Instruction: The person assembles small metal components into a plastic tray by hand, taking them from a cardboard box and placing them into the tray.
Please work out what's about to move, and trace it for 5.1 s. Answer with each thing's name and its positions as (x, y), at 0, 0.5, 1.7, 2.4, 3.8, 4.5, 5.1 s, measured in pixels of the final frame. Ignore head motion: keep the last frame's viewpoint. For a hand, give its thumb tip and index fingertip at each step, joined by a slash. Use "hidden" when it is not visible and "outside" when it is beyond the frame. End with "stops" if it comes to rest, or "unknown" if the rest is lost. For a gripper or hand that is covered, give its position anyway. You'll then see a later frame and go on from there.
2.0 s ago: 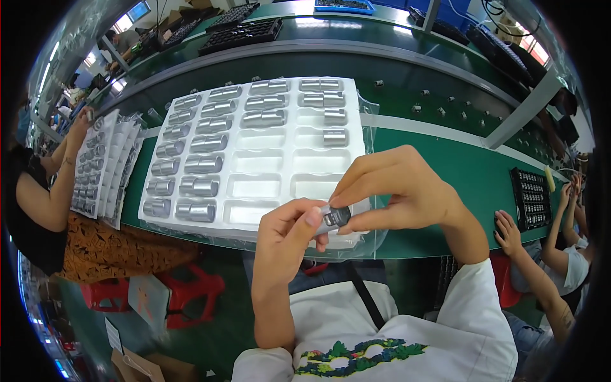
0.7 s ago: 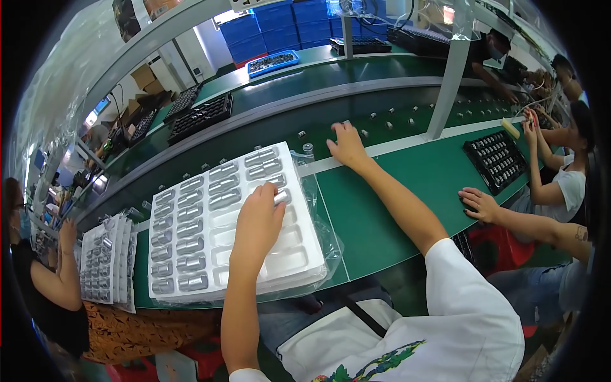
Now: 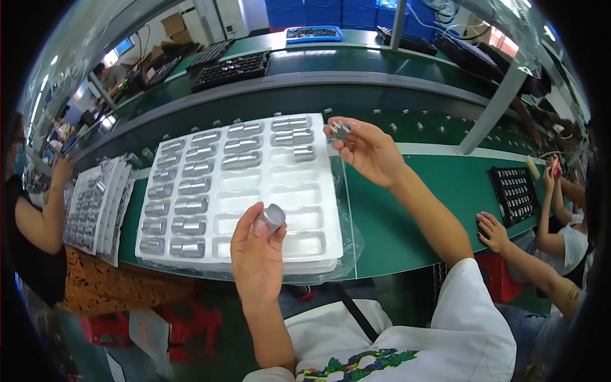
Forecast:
silver cylindrical shell: (272, 218) (292, 223) (283, 240) (336, 130) hidden hidden hidden
silver cylindrical shell: (251, 159) (251, 159) (251, 159) (247, 159) (288, 220) (292, 220) (301, 224)
small black electronic insert: (339, 131) (315, 208) hidden hidden hidden hidden hidden
small black electronic insert: hidden hidden hidden hidden (305, 208) (304, 219) (297, 237)
left hand: (259, 226)/(259, 202) (286, 238)/(275, 208) (307, 241)/(300, 212) (246, 167)/(247, 155) (275, 226)/(273, 206) (293, 228)/(283, 202) (315, 234)/(299, 209)
right hand: (356, 120)/(331, 122) (322, 226)/(308, 191) (304, 251)/(298, 234) (347, 126)/(352, 111) (314, 227)/(302, 194) (312, 235)/(305, 208) (308, 237)/(300, 225)

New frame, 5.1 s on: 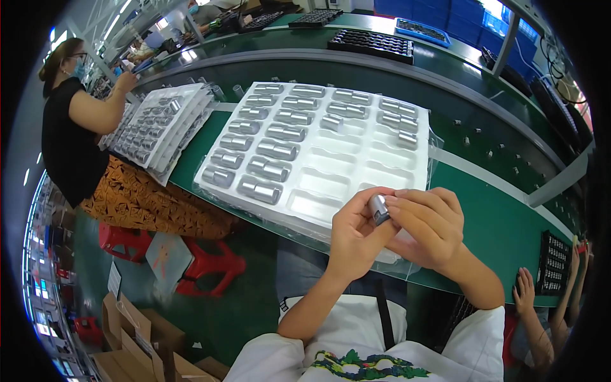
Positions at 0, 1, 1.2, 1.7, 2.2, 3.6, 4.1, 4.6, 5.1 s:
silver cylindrical shell: (378, 207) (423, 125) (423, 125) hidden hidden hidden hidden hidden hidden
silver cylindrical shell: (331, 123) (335, 124) (335, 123) (364, 189) (365, 210) (382, 219) (447, 120) (440, 128) (440, 128)
silver cylindrical shell: (357, 112) (357, 112) (357, 112) (357, 112) (357, 112) (357, 112) (357, 112) (342, 109) (381, 118)
small black electronic insert: hidden hidden (448, 133) (433, 123) (406, 189) (388, 227) hidden hidden hidden
left hand: (399, 221)/(392, 191) (331, 135)/(335, 118) (331, 132)/(334, 116) (355, 198)/(359, 169) (355, 207)/(366, 179) (395, 232)/(391, 206) (366, 168)/(365, 139) (345, 115)/(347, 100) (380, 133)/(380, 113)
right hand: (392, 221)/(396, 207) (456, 131)/(461, 124) (445, 134)/(450, 127) (446, 126)/(432, 107) (411, 209)/(407, 171) (388, 235)/(389, 215) (440, 123)/(448, 110) (447, 130)/(452, 119) (454, 129)/(454, 122)

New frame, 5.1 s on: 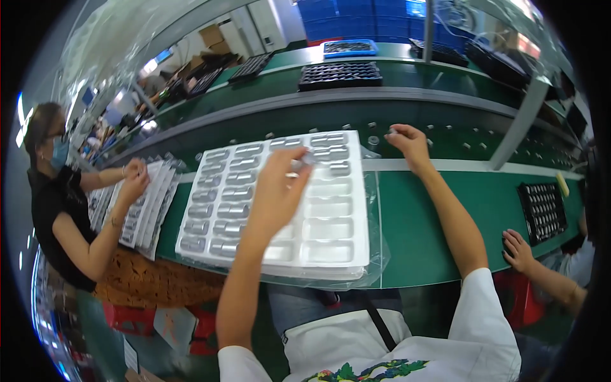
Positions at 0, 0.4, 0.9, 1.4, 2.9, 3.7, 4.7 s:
silver cylindrical shell: (305, 159) (317, 224) (316, 236) (318, 229) (367, 144) hidden hidden
silver cylindrical shell: (275, 158) (275, 158) (275, 158) (275, 158) (274, 156) (310, 231) (317, 252)
small black electronic insert: (392, 132) (363, 141) (331, 230) hidden hidden hidden hidden
small black electronic insert: hidden hidden hidden hidden (391, 119) (341, 220) (327, 254)
left hand: (308, 172)/(304, 154) (313, 232)/(312, 211) (315, 243)/(311, 224) (332, 244)/(322, 214) (281, 166)/(280, 147) (296, 242)/(296, 213) (302, 239)/(318, 240)
right hand: (392, 135)/(390, 128) (376, 134)/(362, 127) (339, 245)/(331, 220) (332, 252)/(327, 234) (397, 119)/(394, 113) (349, 240)/(336, 208) (339, 265)/(327, 245)

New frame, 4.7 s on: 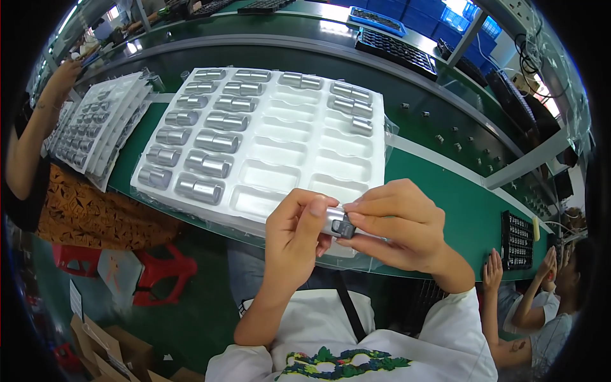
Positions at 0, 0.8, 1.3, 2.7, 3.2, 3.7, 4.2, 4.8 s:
silver cylindrical shell: (332, 222) (363, 176) (383, 114) hidden hidden hidden hidden hidden
silver cylindrical shell: (362, 125) (362, 125) (350, 126) (343, 192) (348, 196) (340, 191) (334, 215) (384, 116)
left hand: (317, 200)/(331, 205) (353, 231)/(332, 177) (347, 130)/(356, 117) (337, 202)/(335, 172) (347, 207)/(346, 179) (340, 202)/(337, 170) (354, 225)/(348, 187) (330, 113)/(334, 99)
right hand: (351, 242)/(353, 216) (367, 178)/(374, 158) (393, 123)/(403, 105) (373, 217)/(378, 187) (374, 220)/(378, 190) (369, 214)/(369, 189) (354, 223)/(351, 208) (381, 121)/(385, 115)

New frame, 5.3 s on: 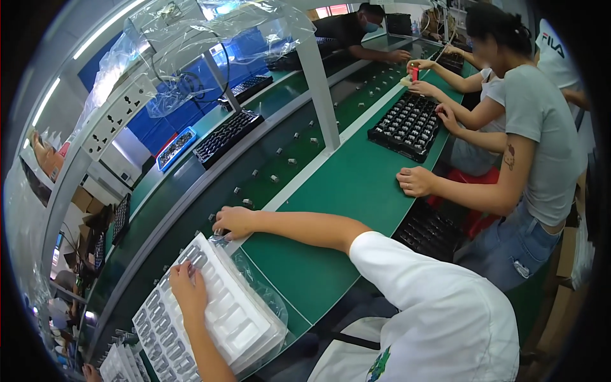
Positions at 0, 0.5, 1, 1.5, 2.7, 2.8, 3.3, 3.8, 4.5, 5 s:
silver cylindrical shell: hidden hidden (186, 271) (191, 264) (190, 268) (190, 267) (197, 270) (200, 241) (202, 238) (204, 236)
small black electronic insert: hidden hidden hidden (218, 213) (200, 260) (199, 261) (208, 267) hidden hidden hidden
left hand: (195, 274)/(189, 265) (197, 275)/(190, 267) (193, 270)/(185, 264) (181, 265)/(189, 252) (191, 269)/(188, 257) (191, 269)/(187, 257) (214, 265)/(210, 254) (205, 259)/(186, 250) (207, 264)/(197, 256) (200, 268)/(186, 255)
right hand: (223, 240)/(216, 230) (222, 243)/(213, 237) (230, 219)/(226, 200) (215, 207)/(211, 212) (210, 265)/(199, 253) (209, 266)/(196, 254) (216, 272)/(200, 260) (211, 243)/(204, 230) (225, 226)/(223, 214) (241, 220)/(240, 211)

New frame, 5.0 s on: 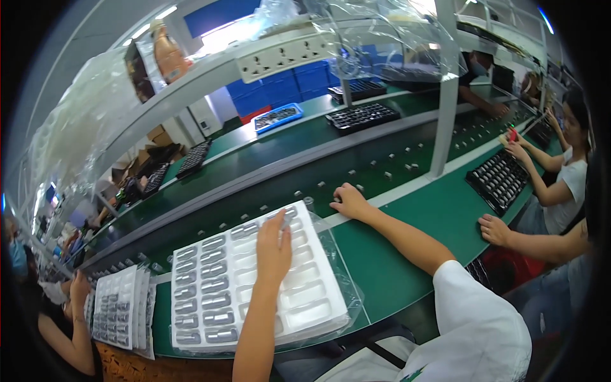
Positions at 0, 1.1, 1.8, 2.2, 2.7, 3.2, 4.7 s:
silver cylindrical shell: (284, 221) (288, 225) (282, 230) (279, 233) (294, 233) (296, 232) (327, 197)
small black electronic insert: (337, 199) (300, 221) (299, 228) hidden hidden hidden hidden
left hand: (289, 230)/(281, 213) (283, 224)/(286, 215) (274, 228)/(280, 221) (287, 232)/(292, 224) (302, 230)/(307, 228) (307, 231)/(309, 229) (280, 238)/(273, 223)
right hand: (332, 206)/(335, 197) (304, 231)/(300, 215) (301, 241)/(300, 227) (290, 244)/(288, 232) (217, 42)/(221, 25) (228, 57)/(241, 42) (325, 203)/(326, 190)

